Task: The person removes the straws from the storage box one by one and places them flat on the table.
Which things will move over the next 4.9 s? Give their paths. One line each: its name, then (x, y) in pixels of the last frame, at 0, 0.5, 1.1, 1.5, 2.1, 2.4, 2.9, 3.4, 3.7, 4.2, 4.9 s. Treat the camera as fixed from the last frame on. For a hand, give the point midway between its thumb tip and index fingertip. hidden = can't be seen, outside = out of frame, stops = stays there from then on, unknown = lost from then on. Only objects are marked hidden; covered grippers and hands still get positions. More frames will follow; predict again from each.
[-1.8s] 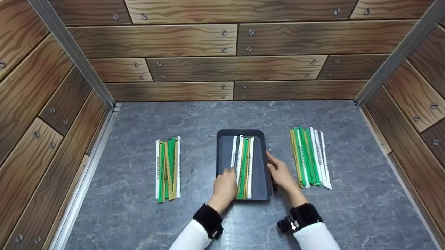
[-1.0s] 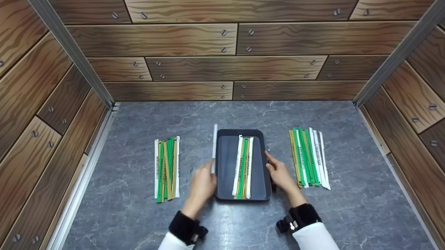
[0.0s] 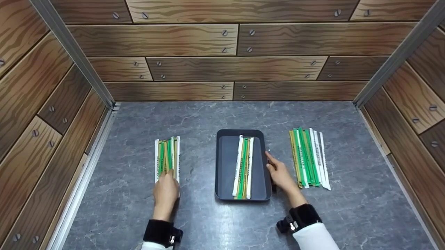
gold wrapped straw: (247, 168) (247, 168) (247, 168) (247, 168) (247, 168) (247, 168) (247, 168) (248, 167) (248, 167) (248, 166) (261, 157)
left hand: (182, 176) (192, 175) (218, 165) (223, 160) stops
right hand: (272, 160) (272, 160) (271, 160) (271, 160) (271, 161) (261, 164) (255, 172) (256, 172) (255, 171) (254, 171) (268, 162)

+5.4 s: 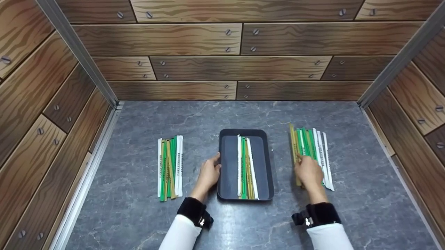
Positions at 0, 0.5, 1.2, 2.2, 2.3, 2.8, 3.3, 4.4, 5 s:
gold wrapped straw: (295, 154) (307, 152) (308, 159) stops
white wrapped straw: (253, 168) (253, 168) (252, 167) (253, 165) (253, 163) (271, 155) (308, 154) (318, 157) (318, 157)
right hand: (301, 160) (304, 158) (258, 171) (261, 174) (261, 172) (278, 163) (314, 164) (276, 165) (256, 176)

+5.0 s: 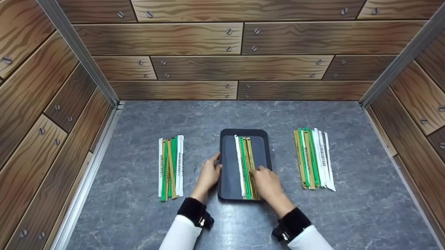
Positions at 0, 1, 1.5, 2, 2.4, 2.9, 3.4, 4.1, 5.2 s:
gold wrapped straw: (252, 168) (256, 168) (278, 158) (313, 160) (327, 160) stops
gold wrapped straw: hidden (249, 168) (249, 168) (249, 168) (249, 168) (249, 168) (249, 168) (251, 166) (264, 160)
right hand: (257, 176) (262, 173) (284, 165) (320, 165) (333, 164) (301, 160) (256, 172) (256, 174) (268, 162)

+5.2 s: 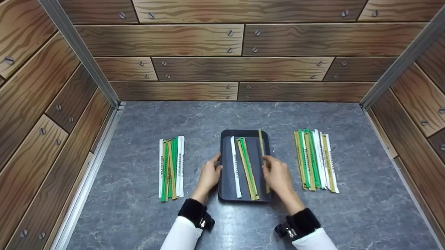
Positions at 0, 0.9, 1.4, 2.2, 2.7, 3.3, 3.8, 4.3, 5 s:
gold wrapped straw: (264, 161) (324, 156) stops
gold wrapped straw: (250, 169) (250, 169) (250, 169) (250, 169) (250, 167) (252, 166) (269, 161) (302, 158) (325, 158)
right hand: (268, 163) (327, 161) (313, 158) (256, 174) (256, 173) (260, 172) (275, 164) (309, 161) (331, 164)

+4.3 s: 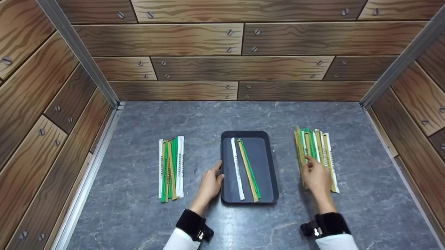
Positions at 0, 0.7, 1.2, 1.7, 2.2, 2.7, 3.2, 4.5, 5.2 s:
gold wrapped straw: (302, 158) (325, 158) stops
green wrapped straw: (250, 169) (250, 169) (250, 169) (250, 169) (250, 169) (251, 168) (253, 167) (306, 158) (315, 159)
right hand: (309, 161) (331, 164) (299, 160) (258, 172) (256, 176) (257, 175) (261, 173) (312, 163) (318, 162)

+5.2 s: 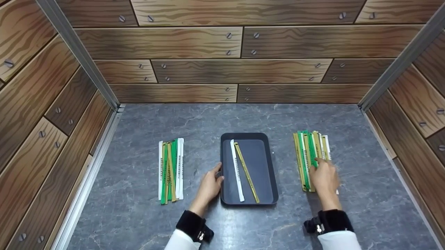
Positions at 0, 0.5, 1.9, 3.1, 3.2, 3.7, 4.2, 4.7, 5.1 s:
gold wrapped straw: (247, 172) (247, 172) (253, 171) (306, 160) stops
white wrapped straw: (236, 170) (236, 170) (236, 170) (236, 170) (236, 170) (236, 170) (236, 170) (243, 169) (251, 171)
right hand: (317, 163) (264, 171) (261, 177) (308, 166) (308, 167) (303, 164) (250, 176) (248, 182) (257, 182)

